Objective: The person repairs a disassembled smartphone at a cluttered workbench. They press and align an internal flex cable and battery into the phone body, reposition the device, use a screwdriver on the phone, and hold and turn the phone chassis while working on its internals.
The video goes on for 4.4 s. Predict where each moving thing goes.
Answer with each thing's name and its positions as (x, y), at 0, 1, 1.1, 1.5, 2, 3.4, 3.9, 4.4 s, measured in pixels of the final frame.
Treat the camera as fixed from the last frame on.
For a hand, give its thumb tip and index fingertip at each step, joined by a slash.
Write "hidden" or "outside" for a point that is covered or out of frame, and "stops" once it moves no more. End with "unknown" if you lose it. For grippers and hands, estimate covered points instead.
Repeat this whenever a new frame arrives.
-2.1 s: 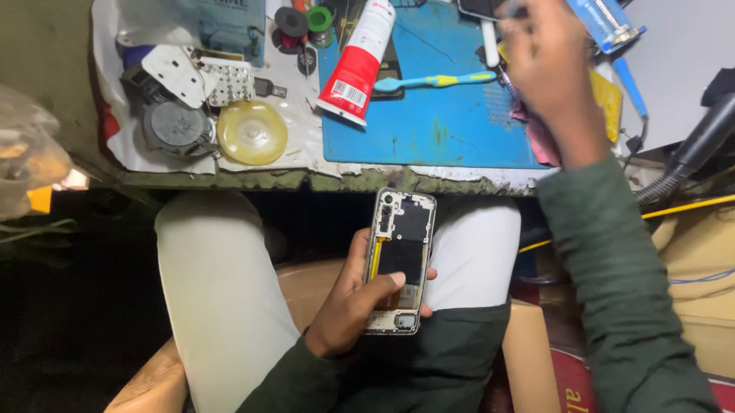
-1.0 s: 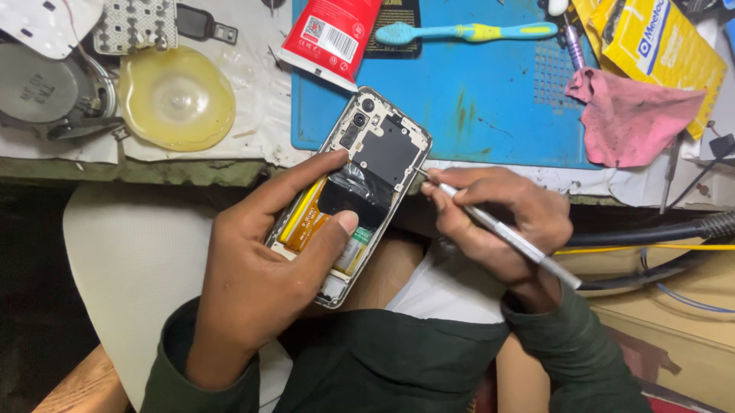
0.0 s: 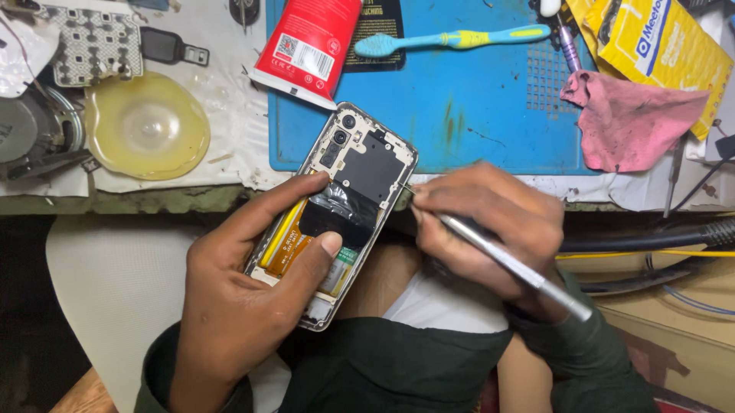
opened smartphone without back cover: (333, 215) (336, 216) (334, 218) (337, 214) (336, 214) (346, 210) (349, 205) (349, 201)
silver metal precision knife: (498, 252) (500, 246) (492, 271) (496, 255) (506, 229) (490, 278) (488, 290) (490, 292)
left hand: (332, 243)/(321, 183) (338, 243)/(329, 183) (337, 243)/(329, 183) (341, 240)/(330, 181) (342, 242)/(328, 182) (349, 238)/(334, 182) (352, 233)/(336, 180) (353, 230)/(337, 177)
right hand: (424, 211)/(434, 195) (420, 205)/(431, 188) (411, 214)/(422, 198) (420, 206)/(434, 193) (428, 185)/(440, 173) (413, 233)/(424, 219) (398, 255)/(410, 237) (404, 263)/(416, 249)

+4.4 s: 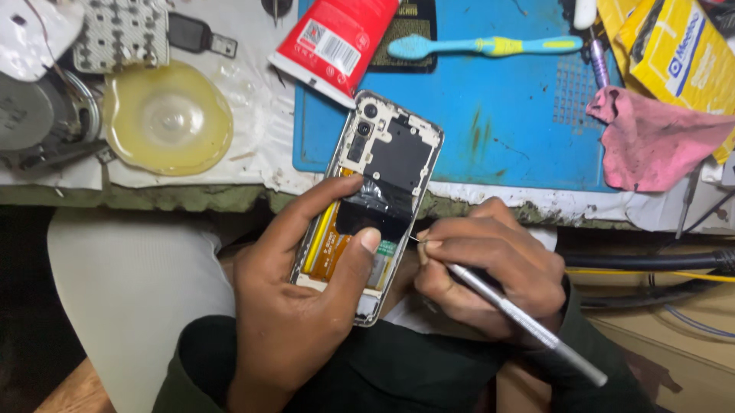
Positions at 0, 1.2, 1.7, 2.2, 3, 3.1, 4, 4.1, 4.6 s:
opened smartphone without back cover: (370, 208) (371, 202) (372, 198) (373, 195) (375, 192) (371, 198) (374, 220) (373, 226) (406, 227)
silver metal precision knife: (510, 310) (494, 356) (492, 363) (496, 341) (639, 217) (676, 200) (598, 137) stops
red and white tube: (347, 32) (347, 32) (347, 32) (347, 32) (343, 20) (364, 7) stops
left hand: (372, 238)/(359, 182) (372, 232)/(358, 179) (374, 226)/(359, 176) (375, 225)/(358, 174) (351, 244)/(345, 165) (373, 270)/(343, 168) (395, 297)/(316, 186) (395, 297)/(320, 193) (382, 304)/(373, 218)
right hand: (419, 273)/(434, 260) (404, 301)/(416, 292) (410, 310)/(417, 297) (415, 302)/(425, 298) (561, 187)/(579, 182) (568, 174)/(581, 163) (592, 157)/(671, 112) (444, 339)/(469, 279) (438, 318)/(444, 313)

